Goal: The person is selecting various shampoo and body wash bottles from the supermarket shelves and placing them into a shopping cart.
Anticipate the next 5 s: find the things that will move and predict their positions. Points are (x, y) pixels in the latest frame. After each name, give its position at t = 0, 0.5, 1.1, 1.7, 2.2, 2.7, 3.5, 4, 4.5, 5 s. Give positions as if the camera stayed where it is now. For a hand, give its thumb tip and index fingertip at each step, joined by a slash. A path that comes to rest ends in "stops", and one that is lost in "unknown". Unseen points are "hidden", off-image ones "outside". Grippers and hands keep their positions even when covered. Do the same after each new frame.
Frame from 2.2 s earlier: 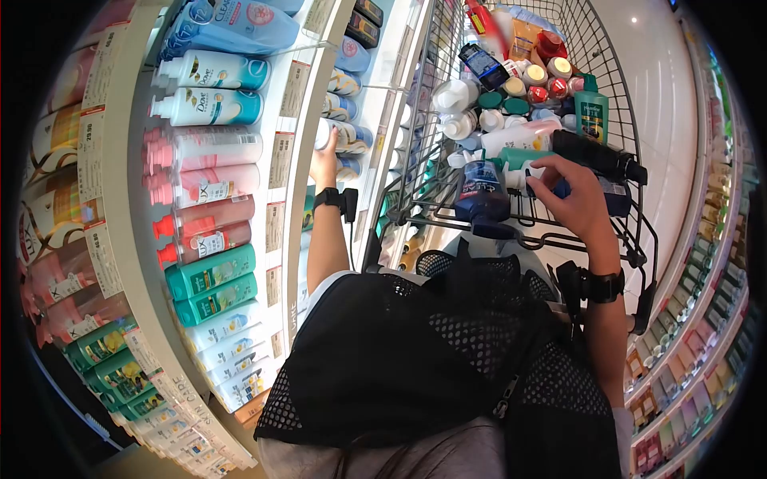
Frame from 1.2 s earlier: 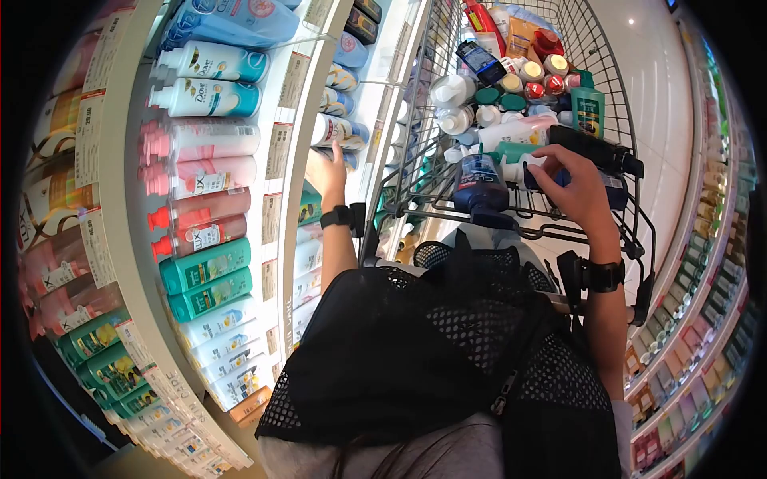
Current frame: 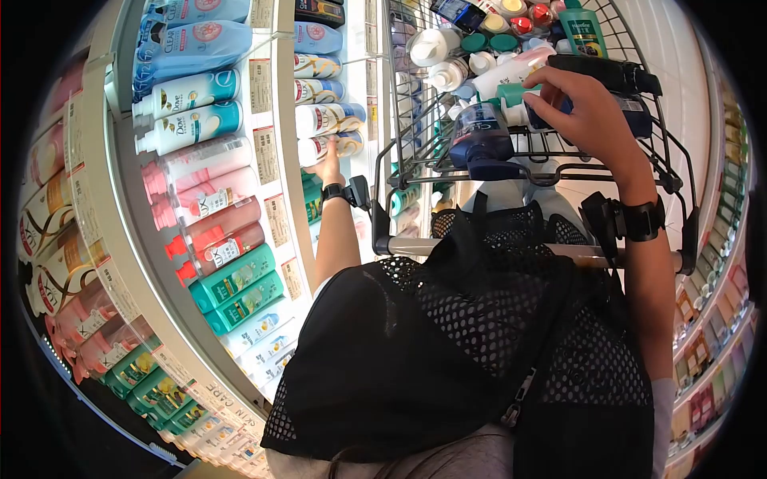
white and gold Lux pump bottle: (333, 147) (331, 148) (333, 148) (333, 147) (338, 150) (331, 158) (330, 66) stops
left hand: (335, 135)/(309, 146) (334, 137)/(320, 139) (322, 145)/(294, 159) (310, 145)/(293, 157) (331, 150)/(318, 153) (329, 176)/(296, 170) (316, 55)/(302, 59) (305, 54)/(286, 67) (335, 140)/(332, 149) (330, 107)/(303, 114)

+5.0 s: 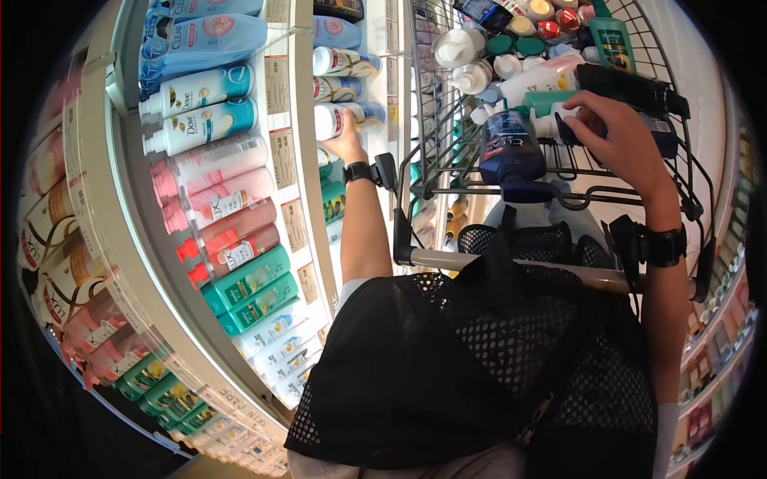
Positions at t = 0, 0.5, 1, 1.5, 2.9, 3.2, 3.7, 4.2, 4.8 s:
white and blue Lux bottle with flat cap: (349, 119) (350, 154) (348, 156) (349, 154) (339, 160) stops
dark blue Clear shampoo pump bottle: (511, 148) (511, 148) (511, 148) (511, 148) (514, 118) (498, 79) (542, 21) (550, 66) (554, 72)
left hand: (350, 106)/(321, 113) (349, 148)/(323, 151) (351, 148)/(320, 156) (350, 145)/(333, 154) (507, 143)/(490, 103) (479, 92)/(442, 52) (596, 74)/(518, 22) (482, 39)/(549, 43) (476, 38)/(536, 35)
right hand: (574, 119)/(575, 110) (576, 120)/(576, 108) (570, 121)/(572, 110) (612, 80)/(615, 78) (530, 147)/(516, 93) (519, 151)/(515, 96) (573, 133)/(592, 35) (591, 99)/(591, 29) (605, 102)/(589, 28)

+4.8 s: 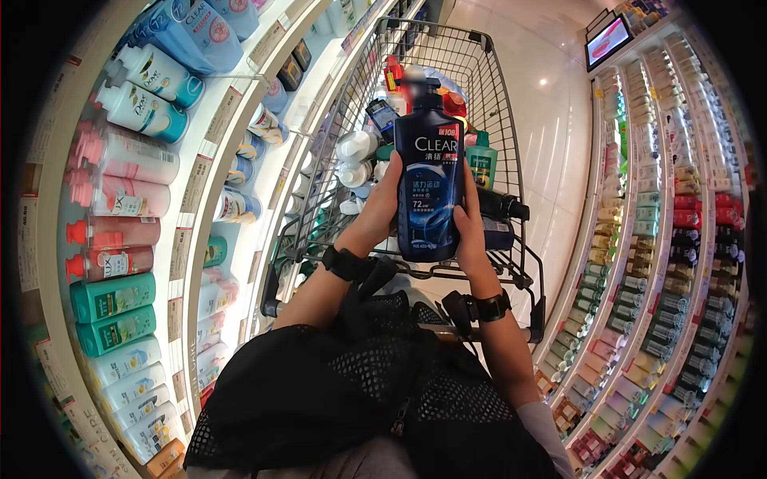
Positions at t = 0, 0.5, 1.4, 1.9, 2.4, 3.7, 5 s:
dark blue Clear shampoo pump bottle: (429, 182) (428, 183) (449, 200) (454, 203) (442, 201) (432, 200) (388, 200)
left hand: (392, 150)/(428, 156) (392, 147)/(431, 157) (425, 171)/(431, 169) (426, 183)/(427, 152) (414, 162)/(426, 150) (409, 161)/(426, 159) (368, 169)/(385, 173)
right hand: (459, 201)/(465, 158) (458, 199)/(462, 161) (485, 193)/(444, 186) (494, 197)/(457, 186) (480, 191)/(443, 184) (471, 193)/(433, 186) (539, 212)/(548, 204)

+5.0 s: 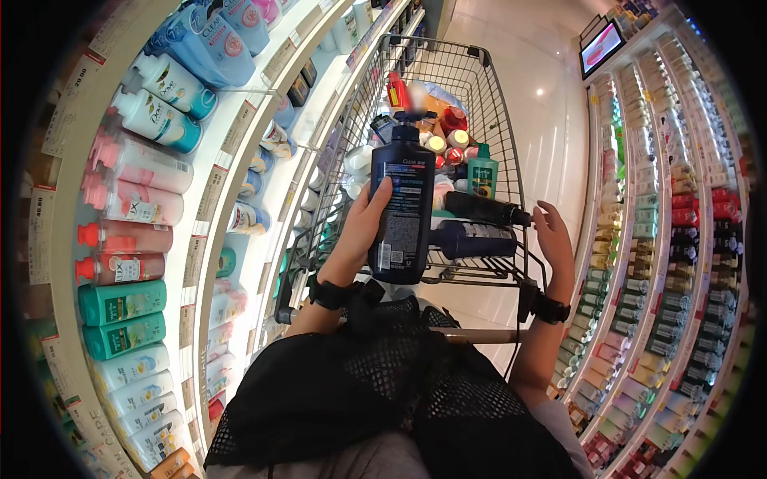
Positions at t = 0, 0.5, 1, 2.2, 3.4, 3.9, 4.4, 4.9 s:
dark blue Clear shampoo pump bottle: (401, 210) (419, 216) (426, 216) (467, 101) (482, 3) outside outside outside
wire shopping cart: (428, 183) (427, 186) (437, 188) (479, 114) (491, 34) (504, 14) (507, 6) (501, 1)
left hand: (384, 181)/(398, 185) (411, 189)/(417, 187) (416, 195)/(416, 186) (455, 76)/(456, 80) outside/(491, 1) outside outside outside
right hand: (540, 219)/(549, 211) (523, 253)/(522, 248) (529, 268)/(527, 257) (556, 209)/(553, 203) (560, 109)/(557, 107) (567, 77)/(564, 76) (566, 61)/(563, 62) (561, 52)/(559, 53)

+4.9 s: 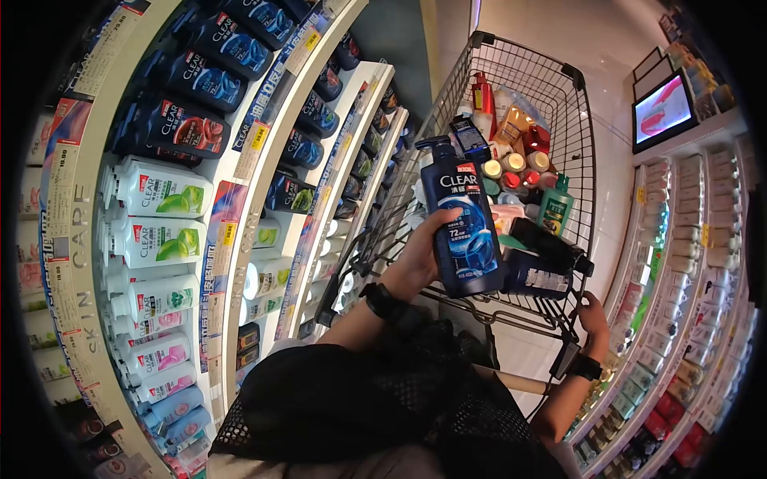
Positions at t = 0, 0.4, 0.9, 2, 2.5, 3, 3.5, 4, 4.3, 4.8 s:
dark blue Clear shampoo pump bottle: (461, 226) (418, 190) (339, 170) (231, 122) (204, 76) stops
wire shopping cart: (499, 192) (495, 182) (497, 180) (491, 178) (492, 176) (490, 175) (491, 177) (490, 178) (489, 177) (501, 182)
left hand: (456, 209)/(477, 205) (423, 173)/(427, 170) (347, 181)/(333, 152) (255, 129)/(232, 111) (225, 70)/(196, 73) (222, 65)/(190, 76) (217, 89)/(210, 111) (253, 125)/(247, 142) (459, 245)/(450, 235) (465, 214)/(461, 212)

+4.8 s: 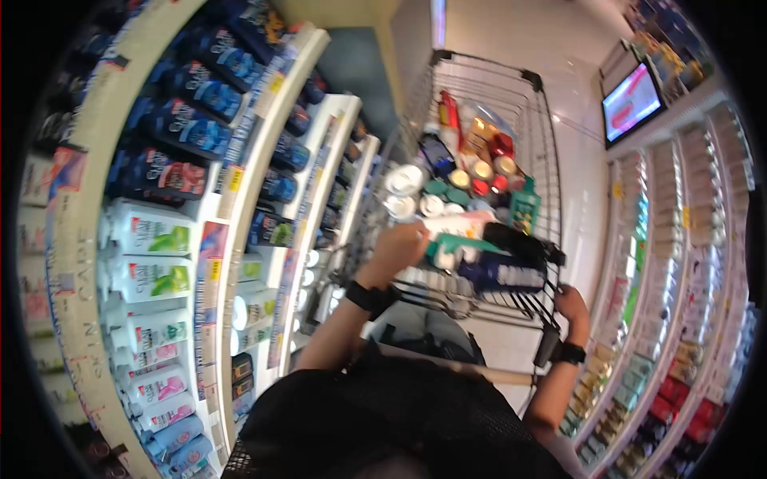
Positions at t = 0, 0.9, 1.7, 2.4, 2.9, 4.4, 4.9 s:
dark blue Clear shampoo pump bottle: (188, 127) (185, 127) (201, 96) (215, 82) stops
left hand: (427, 234)/(424, 233) (193, 138)/(172, 150) (223, 105)/(203, 105) (238, 86)/(207, 106) (237, 86)/(208, 105) (218, 119)/(176, 139) (217, 121)/(175, 134)
right hand: (558, 291)/(557, 283) (552, 283)/(552, 285) stops

